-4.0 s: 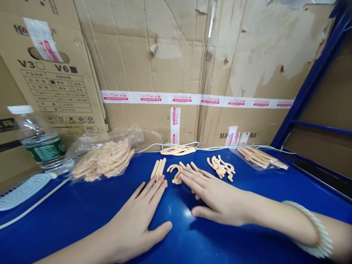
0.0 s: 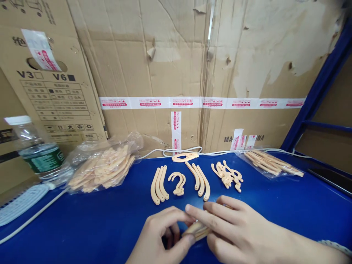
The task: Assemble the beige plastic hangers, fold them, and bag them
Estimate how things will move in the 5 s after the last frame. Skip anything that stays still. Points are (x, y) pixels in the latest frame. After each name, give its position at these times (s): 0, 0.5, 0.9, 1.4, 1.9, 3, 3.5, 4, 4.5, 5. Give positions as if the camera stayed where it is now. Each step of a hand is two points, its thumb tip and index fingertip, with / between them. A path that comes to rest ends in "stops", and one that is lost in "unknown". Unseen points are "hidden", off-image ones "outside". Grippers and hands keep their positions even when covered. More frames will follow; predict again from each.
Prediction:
beige folding plastic hanger: (196, 230) (197, 209) (187, 209) (187, 216) (194, 249) outside outside (172, 263) (169, 253) (179, 248)
thin beige hanger extension: hidden hidden hidden hidden hidden (233, 230) outside (248, 179) (234, 174) hidden
left hand: (191, 234)/(196, 228) (188, 216)/(183, 215) (184, 208)/(177, 209) (178, 208)/(180, 212) (204, 243)/(202, 232) (196, 233)/(196, 260) (196, 233)/(190, 260) (200, 219)/(192, 244) (194, 206)/(194, 220) (188, 206)/(192, 205)
right hand: (210, 237)/(213, 241) (214, 205)/(207, 174) (216, 219)/(212, 214) (212, 206)/(218, 206) (208, 226)/(214, 222) (212, 233)/(202, 240) (215, 247)/(201, 249) (227, 180)/(222, 185) (232, 170)/(229, 163) outside/(191, 263)

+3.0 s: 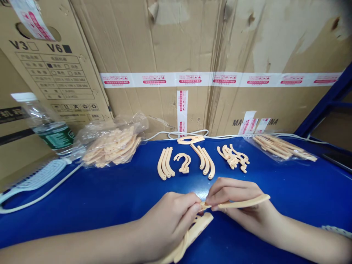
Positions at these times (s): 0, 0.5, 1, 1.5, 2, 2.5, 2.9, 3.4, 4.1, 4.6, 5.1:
beige folding plastic hanger: (193, 229) (192, 233) (180, 224) (173, 215) (186, 212) (186, 211) (189, 206) (193, 205) (196, 195) (194, 192) (192, 186)
thin beige hanger extension: (239, 203) (255, 238) (261, 157) (241, 156) hidden hidden hidden hidden hidden hidden hidden
left hand: (201, 204)/(200, 225) (201, 204)/(195, 225) (205, 192)/(197, 213) (201, 181)/(199, 193) (194, 181)/(198, 180) (192, 178)/(197, 176) (194, 179)/(200, 172) (198, 189)/(203, 175) (201, 192)/(202, 191) (196, 183)/(198, 179) (197, 183)/(200, 177)
right hand: (217, 205)/(207, 210) (219, 216)/(206, 217) (236, 158)/(230, 163) (239, 152)/(236, 146) (213, 233)/(196, 227) (210, 240)/(195, 237) (210, 231)/(197, 227) (210, 223)/(201, 223) (215, 214)/(205, 215) (217, 204)/(209, 209) (221, 197)/(214, 206)

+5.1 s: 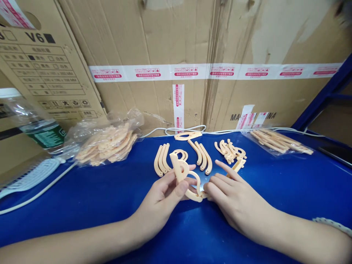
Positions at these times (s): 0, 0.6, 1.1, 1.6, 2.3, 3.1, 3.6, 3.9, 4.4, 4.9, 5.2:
beige folding plastic hanger: (188, 182) (185, 183) (184, 183) (185, 184) (185, 185) (183, 189) (183, 182) (194, 192) (196, 199) (195, 198) (172, 210)
curved beige hanger arm: (228, 176) (229, 156) (213, 156) (209, 155) (208, 152) (211, 156) stops
thin beige hanger extension: hidden hidden hidden hidden hidden hidden (220, 186) (218, 206) (219, 214) (210, 198) (211, 193)
left hand: (192, 180)/(196, 173) (186, 173)/(189, 182) (185, 173)/(190, 180) (187, 173)/(190, 180) (188, 175)/(191, 182) (187, 179)/(194, 174) (183, 176)/(192, 166) (187, 189)/(194, 179) (192, 202)/(189, 193) (193, 205)/(192, 190) (187, 190)/(185, 195)
right hand: (217, 193)/(210, 201) (227, 161)/(218, 162) (220, 165)/(213, 166) (215, 172)/(202, 162) (210, 180)/(196, 168) (213, 197)/(195, 180) (211, 175)/(207, 170) (204, 194)/(203, 206) (200, 205)/(209, 219) (209, 203)/(216, 216) (215, 199)/(213, 207)

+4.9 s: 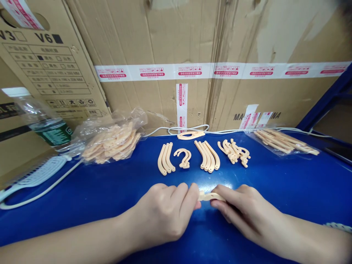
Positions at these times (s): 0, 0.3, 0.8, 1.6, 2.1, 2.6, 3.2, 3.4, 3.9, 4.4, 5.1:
beige folding plastic hanger: (200, 197) (177, 208) (167, 205) (190, 195) (191, 191) (202, 212) (151, 158) (156, 158) stops
thin beige hanger extension: (215, 197) (216, 192) (231, 144) hidden hidden hidden hidden hidden hidden hidden hidden
beige hanger hook: hidden hidden hidden (209, 181) (224, 179) (223, 185) (209, 161) (194, 151) (183, 156) stops
left hand: (198, 203)/(197, 188) (192, 188)/(190, 193) (187, 166)/(189, 176) (181, 165)/(185, 171) (205, 208)/(207, 195) (204, 207)/(199, 214) (159, 178)/(166, 178) (156, 173)/(163, 172) (153, 176)/(163, 175) (152, 175)/(162, 178) (151, 176)/(161, 179)
right hand: (214, 202)/(221, 215) (221, 197)/(218, 206) (244, 146)/(229, 148) (211, 216)/(203, 205) (213, 208)/(211, 207) (211, 214)/(214, 216) (210, 178)/(204, 176) (194, 167)/(189, 166) (197, 136)/(191, 137) (190, 137)/(190, 134) (188, 136)/(189, 133)

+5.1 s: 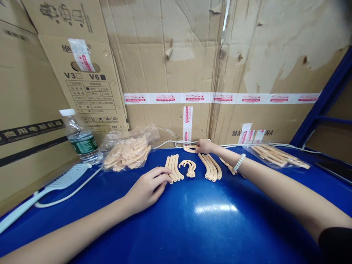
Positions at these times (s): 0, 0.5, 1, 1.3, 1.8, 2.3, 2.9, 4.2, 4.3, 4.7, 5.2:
beige folding plastic hanger: (193, 148) (195, 142) (212, 181) (209, 193) (195, 186) (209, 190) (198, 215) (187, 195) (188, 194) (192, 198) (202, 190)
thin beige hanger extension: hidden hidden hidden hidden hidden (233, 168) (242, 216) hidden hidden hidden hidden
left hand: (165, 181)/(173, 184) (165, 181)/(173, 184) (183, 194)/(187, 176) (200, 195)/(203, 183) (182, 177)/(185, 174) (201, 204)/(196, 201) (202, 201)/(203, 209) (192, 179)/(194, 177) (190, 179)/(194, 176) (186, 171)/(192, 170) (200, 189)/(201, 193)
right hand: (193, 149)/(194, 146) (196, 142)/(196, 138) (214, 177)/(207, 170) (214, 191)/(203, 183) (211, 194)/(209, 198) (218, 180)/(221, 179) (219, 204)/(209, 203) (241, 157)/(238, 156) (234, 160)/(228, 157) (211, 222)/(199, 218) (215, 218)/(209, 217)

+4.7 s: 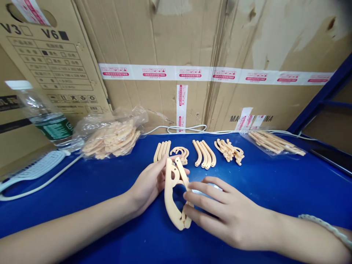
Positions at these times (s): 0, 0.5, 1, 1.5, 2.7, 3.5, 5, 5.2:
beige folding plastic hanger: (177, 194) (190, 184) (186, 181) (185, 184) (177, 178) (184, 186) (187, 194) (187, 194)
curved beige hanger arm: hidden hidden (222, 174) (222, 171) (216, 152) (215, 147) stops
left hand: (175, 160)/(183, 159) (190, 181)/(190, 184) (183, 174)/(185, 190) (185, 175)/(184, 193) (178, 168)/(175, 185) (188, 176)/(191, 179) (191, 184)/(194, 190) (190, 183)/(194, 190)
right hand: (200, 217)/(186, 212) (204, 212)/(198, 209) (206, 191)/(205, 199) (202, 199)/(199, 202) (228, 158)/(215, 163) (215, 196)/(197, 197) (211, 168)/(208, 164) (209, 169)/(204, 176)

